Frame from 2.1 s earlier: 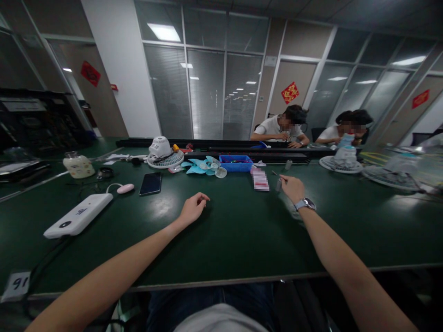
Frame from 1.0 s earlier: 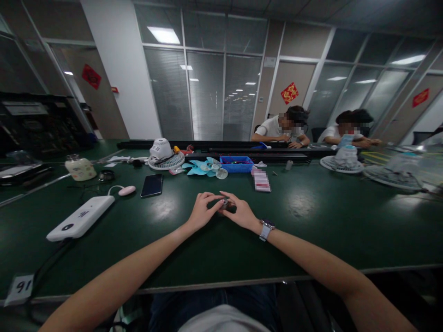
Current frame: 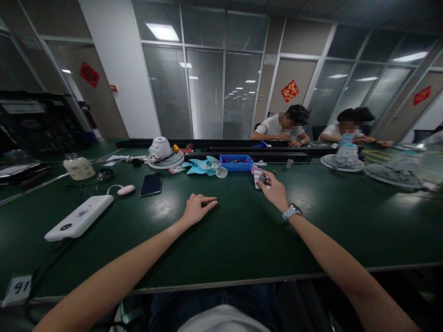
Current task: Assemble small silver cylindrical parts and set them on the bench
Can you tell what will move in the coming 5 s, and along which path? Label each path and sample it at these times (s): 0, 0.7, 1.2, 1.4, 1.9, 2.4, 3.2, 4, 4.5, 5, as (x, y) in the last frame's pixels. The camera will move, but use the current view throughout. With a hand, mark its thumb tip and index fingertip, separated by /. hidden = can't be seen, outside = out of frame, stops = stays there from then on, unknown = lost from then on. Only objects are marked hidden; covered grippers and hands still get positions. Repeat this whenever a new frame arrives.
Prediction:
silver metal cylinder: (263, 182) (283, 185) (283, 185) (283, 185) (282, 184) (284, 183) (227, 202) (224, 208) (262, 184) (278, 184)
left hand: (215, 203)/(216, 199) (206, 196)/(208, 196) (206, 197)/(209, 197) (206, 197)/(209, 197) (207, 197)/(209, 198) (207, 198)/(209, 198) (218, 202)/(219, 198) (216, 201)/(218, 201) (216, 208)/(217, 207) (218, 197)/(218, 199)
right hand: (259, 184)/(261, 174) (225, 209)/(219, 198) (237, 196)/(230, 194) (275, 177)/(271, 173) (286, 177)/(283, 174) (281, 180)/(284, 176) (225, 209)/(225, 193) (221, 218)/(219, 199) (259, 187)/(261, 178) (274, 184)/(277, 179)

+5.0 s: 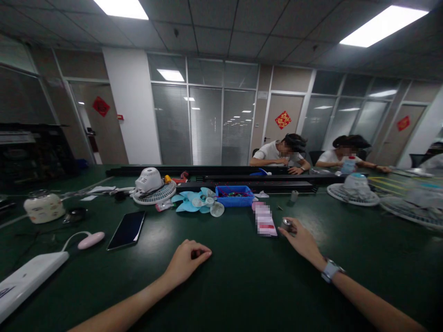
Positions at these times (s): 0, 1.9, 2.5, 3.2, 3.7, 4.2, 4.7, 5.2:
silver metal cylinder: (286, 226) hidden (279, 218) (279, 221) (280, 224) (280, 223) (282, 220) (218, 235)

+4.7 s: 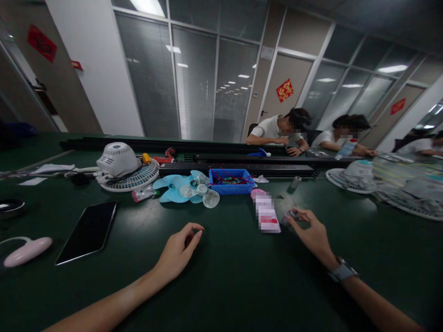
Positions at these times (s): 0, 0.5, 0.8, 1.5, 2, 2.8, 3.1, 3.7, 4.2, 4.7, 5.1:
silver metal cylinder: (290, 218) (215, 247) (214, 248) (214, 249) (291, 217) (290, 218) (290, 218) (291, 217) (290, 217) (243, 245) (221, 254)
small dark metal pin: (206, 246) (206, 246) (206, 246) (206, 246) (206, 246) (206, 245) (287, 203) hidden hidden hidden hidden
left hand: (201, 233)/(203, 231) (209, 251)/(209, 232) (213, 248)/(218, 235) (205, 244)/(206, 244) (196, 229)/(199, 226) (193, 228)/(196, 228) (194, 229)/(197, 228) (195, 229)/(196, 228) (196, 230)/(197, 228) (200, 237)/(201, 231) (212, 254)/(220, 244)
right hand: (288, 217)/(293, 210) (212, 257)/(211, 235) (212, 260)/(212, 237) (212, 262)/(216, 232) (288, 217)/(296, 206) (211, 244)/(210, 240) (289, 205)/(286, 204) (297, 209)/(295, 208) (292, 211)/(291, 207) (244, 247)/(241, 228) (215, 265)/(216, 244)

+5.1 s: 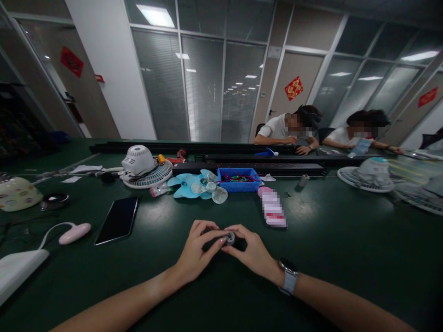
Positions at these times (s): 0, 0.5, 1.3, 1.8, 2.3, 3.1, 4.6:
silver metal cylinder: (229, 240) (229, 240) (286, 214) (304, 220) (304, 220) (300, 217) (303, 216)
left hand: (221, 240)/(228, 233) (219, 229)/(222, 225) (215, 239)/(217, 228) (216, 245)/(222, 241) (208, 254)/(212, 245) stops
right hand: (224, 250)/(225, 233) (224, 252)/(226, 237) (279, 217)/(281, 210) (299, 216)/(312, 202) (221, 260)/(219, 250) (305, 209)/(306, 208) (298, 212)/(305, 207)

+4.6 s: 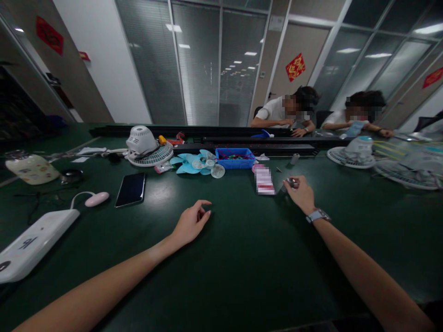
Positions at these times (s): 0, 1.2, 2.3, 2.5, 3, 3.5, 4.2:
silver metal cylinder: (289, 185) (223, 216) (237, 208) (239, 208) (241, 205) (240, 207) (237, 207)
left hand: (210, 212)/(211, 205) (223, 212)/(226, 210) (210, 213)/(212, 206) (210, 212)/(211, 205) (209, 211)/(210, 204) (210, 212)/(211, 205) (214, 220)/(221, 211)
right hand: (285, 181)/(291, 178) (219, 225)/(216, 213) (238, 196)/(229, 196) (239, 195)/(229, 197) (242, 193)/(232, 195) (241, 193)/(233, 195) (242, 192)/(231, 192)

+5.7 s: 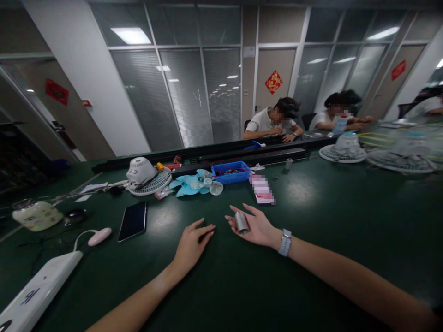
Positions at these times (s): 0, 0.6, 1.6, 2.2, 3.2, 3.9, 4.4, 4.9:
silver metal cylinder: (241, 222) (240, 222) (243, 221) (244, 221) (245, 221) (245, 239) (248, 249) (246, 230)
left hand: (211, 233)/(216, 227) (211, 233)/(215, 227) (210, 234)/(214, 226) (210, 234)/(215, 227) (204, 224)/(205, 237) (199, 227)/(200, 244) (202, 224)/(203, 238) (204, 225)/(205, 238)
right hand: (242, 205)/(231, 207) (242, 205)/(232, 207) (240, 206)/(231, 210) (240, 206)/(231, 209) (240, 206)/(230, 209) (236, 210)/(228, 212) (231, 220)/(233, 217) (230, 227)/(232, 218)

